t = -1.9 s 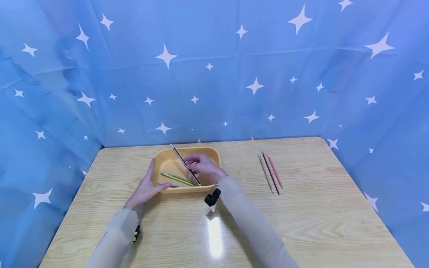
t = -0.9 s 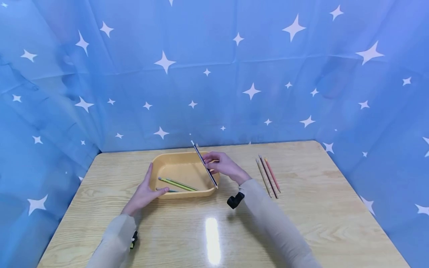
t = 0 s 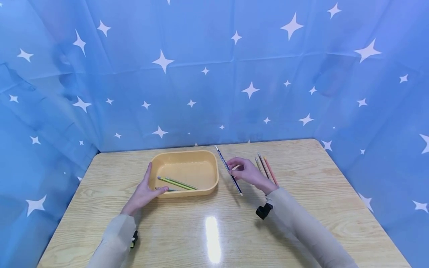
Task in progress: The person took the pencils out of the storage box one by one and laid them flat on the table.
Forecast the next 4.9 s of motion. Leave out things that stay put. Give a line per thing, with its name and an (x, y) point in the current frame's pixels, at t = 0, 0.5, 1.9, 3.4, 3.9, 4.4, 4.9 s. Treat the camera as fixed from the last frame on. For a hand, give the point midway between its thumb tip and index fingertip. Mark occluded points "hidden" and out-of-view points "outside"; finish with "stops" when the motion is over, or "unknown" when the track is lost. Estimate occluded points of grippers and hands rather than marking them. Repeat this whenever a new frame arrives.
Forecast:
dark blue pencil: (229, 170) (250, 175) (278, 174) stops
right hand: (233, 169) (254, 172) (282, 170) (281, 171) (280, 166) (261, 162) (238, 162)

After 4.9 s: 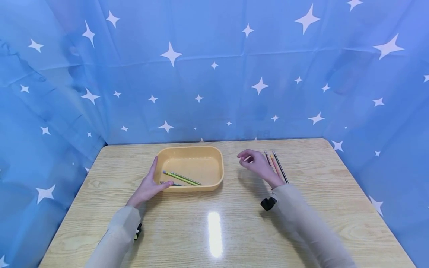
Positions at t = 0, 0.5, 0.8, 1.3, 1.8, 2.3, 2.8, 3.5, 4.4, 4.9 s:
right hand: (245, 160) (223, 160) (209, 163) (198, 173) (192, 178) stops

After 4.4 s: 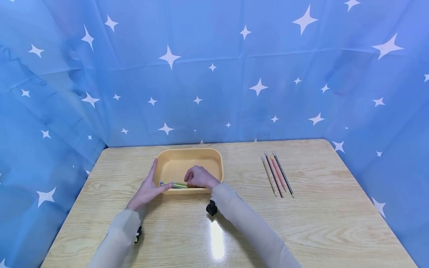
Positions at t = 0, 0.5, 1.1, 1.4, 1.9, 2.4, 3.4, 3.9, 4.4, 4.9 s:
yellow pencil: (187, 185) (188, 183) (189, 173) (188, 167) (199, 165) (229, 168) (290, 172) stops
right hand: (191, 185) (192, 183) (190, 172) (189, 167) (201, 164) (230, 166) (291, 166) (295, 168) (291, 169) (292, 169)

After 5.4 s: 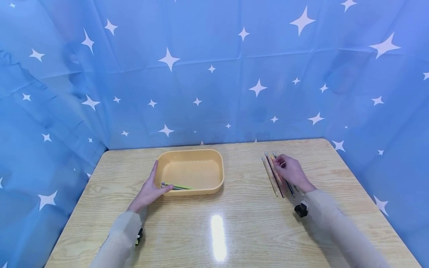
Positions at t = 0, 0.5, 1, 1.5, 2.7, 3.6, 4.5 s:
lime green pencil: (180, 187) (180, 187) (180, 187) (180, 187) (182, 187) (182, 179) (182, 174)
right hand: (280, 163) (247, 166) (226, 165) (202, 171) (192, 187) (191, 183) (187, 173)

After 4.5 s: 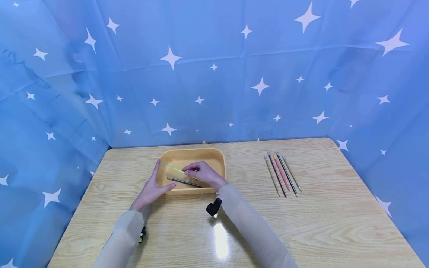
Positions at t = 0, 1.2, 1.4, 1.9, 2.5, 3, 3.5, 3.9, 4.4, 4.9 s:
lime green pencil: (184, 173) (218, 168) (227, 171) (248, 177) (270, 178) (286, 173) (296, 171) stops
right hand: (189, 172) (222, 167) (230, 169) (252, 175) (275, 175) (290, 169) (300, 168) (302, 170) stops

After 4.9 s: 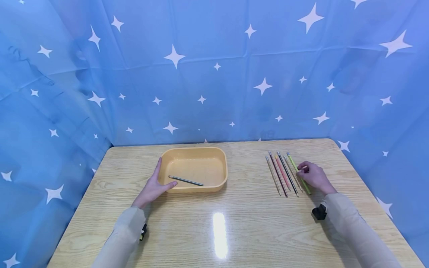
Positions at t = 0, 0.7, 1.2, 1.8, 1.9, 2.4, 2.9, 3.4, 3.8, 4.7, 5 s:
right hand: (303, 172) (303, 172) (303, 172) (302, 170) (301, 168) (273, 163) (248, 162) (229, 163) (220, 164) (198, 176) (195, 180)

